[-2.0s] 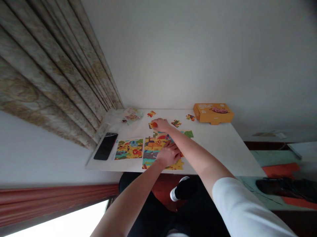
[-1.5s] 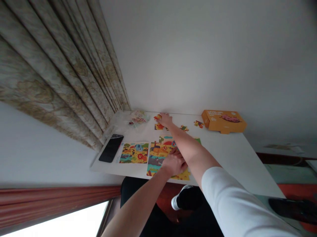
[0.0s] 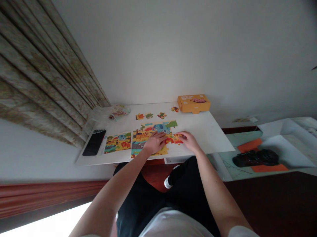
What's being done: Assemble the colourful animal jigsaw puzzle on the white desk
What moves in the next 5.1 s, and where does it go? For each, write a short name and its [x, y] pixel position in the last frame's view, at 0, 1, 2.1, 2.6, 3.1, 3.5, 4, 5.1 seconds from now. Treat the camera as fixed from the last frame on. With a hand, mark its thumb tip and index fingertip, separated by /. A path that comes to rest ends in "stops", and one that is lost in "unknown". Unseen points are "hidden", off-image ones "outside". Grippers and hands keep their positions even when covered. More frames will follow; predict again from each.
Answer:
red and yellow puzzle piece: [177, 138] [176, 139] [189, 125] stops
multicoloured lion-face puzzle piece: [175, 109] [175, 109] [175, 109] [174, 109] [173, 109] [178, 136] [175, 138] [173, 139]
right hand: [178, 137]/[176, 135] [176, 143]/[174, 136] [187, 124]/[186, 122] [172, 110]/[173, 104] [172, 108]/[172, 108] [179, 133]/[179, 132] [178, 135]/[177, 135] [175, 141]/[172, 136]

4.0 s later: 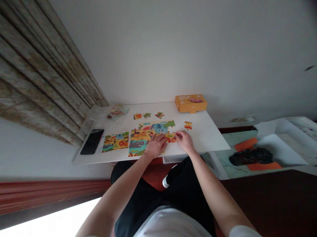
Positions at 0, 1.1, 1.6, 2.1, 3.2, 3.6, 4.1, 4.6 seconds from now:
red and yellow puzzle piece: [188, 125] [188, 125] [188, 125] [188, 126] [184, 129] [175, 135] [174, 138] [174, 140]
left hand: [166, 143]/[168, 139] [166, 144]/[168, 139] [165, 143]/[168, 139] [162, 137]/[164, 131] [161, 137]/[163, 135] [174, 141]/[172, 130] [170, 144]/[169, 135] [159, 141]/[160, 133]
right hand: [175, 135]/[174, 134] [172, 140]/[170, 136] [173, 141]/[170, 135] [188, 130]/[186, 127] [185, 131]/[189, 124] [176, 135]/[179, 129] [175, 139]/[177, 136] [174, 140]/[178, 140]

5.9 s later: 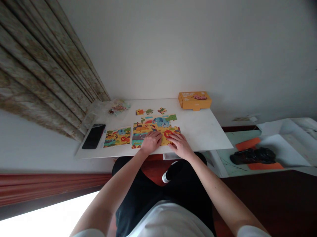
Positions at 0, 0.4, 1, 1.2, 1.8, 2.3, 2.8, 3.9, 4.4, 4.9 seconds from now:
orange corner puzzle piece: [140, 112] [140, 112] [140, 112] [140, 113] [144, 111] [171, 139] [177, 139] stops
left hand: [160, 138]/[163, 137] [169, 146]/[173, 140] [155, 127]/[157, 122] [141, 114]/[140, 108] [144, 112]/[145, 110] [171, 140]/[170, 139] [171, 141]/[173, 136] [172, 145]/[175, 141] [172, 145]/[174, 142] [150, 113]/[149, 107]
right hand: [169, 144]/[165, 140] [179, 138]/[176, 133] [182, 134]/[181, 131] [182, 134]/[181, 131] [181, 133]/[182, 131] [172, 145]/[170, 138] [178, 142]/[176, 138] [179, 141]/[175, 139] [184, 132]/[181, 132] [185, 129]/[184, 129]

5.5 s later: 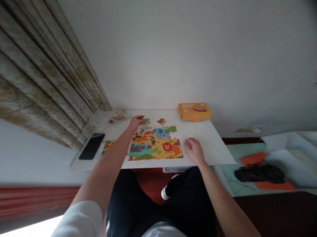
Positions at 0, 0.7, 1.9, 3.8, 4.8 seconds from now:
green tree puzzle piece: [146, 122] [138, 145] [136, 131] stops
green and brown puzzle piece: [161, 121] [161, 121] [161, 121] [161, 121] [175, 135]
left hand: [148, 120]/[145, 118] [138, 145]/[138, 139] [137, 133]/[142, 130] [149, 145]/[148, 138] [166, 145]/[167, 139]
right hand: [185, 141]/[185, 142] [142, 145]/[143, 142] [141, 144]/[142, 137] [158, 124]/[162, 119] [176, 133]/[178, 130]

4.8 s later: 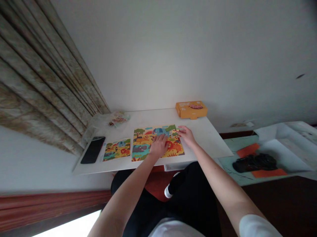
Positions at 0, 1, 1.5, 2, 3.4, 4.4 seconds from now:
left hand: [167, 143]/[168, 138] [172, 144]/[173, 137] [172, 144]/[173, 138] [171, 144]/[173, 137] [172, 143]/[174, 138] [153, 144]/[149, 136]
right hand: [176, 131]/[178, 128] [174, 136]/[171, 131] [174, 136]/[172, 132] [178, 134]/[173, 132] [178, 138]/[173, 135] [157, 142]/[159, 134]

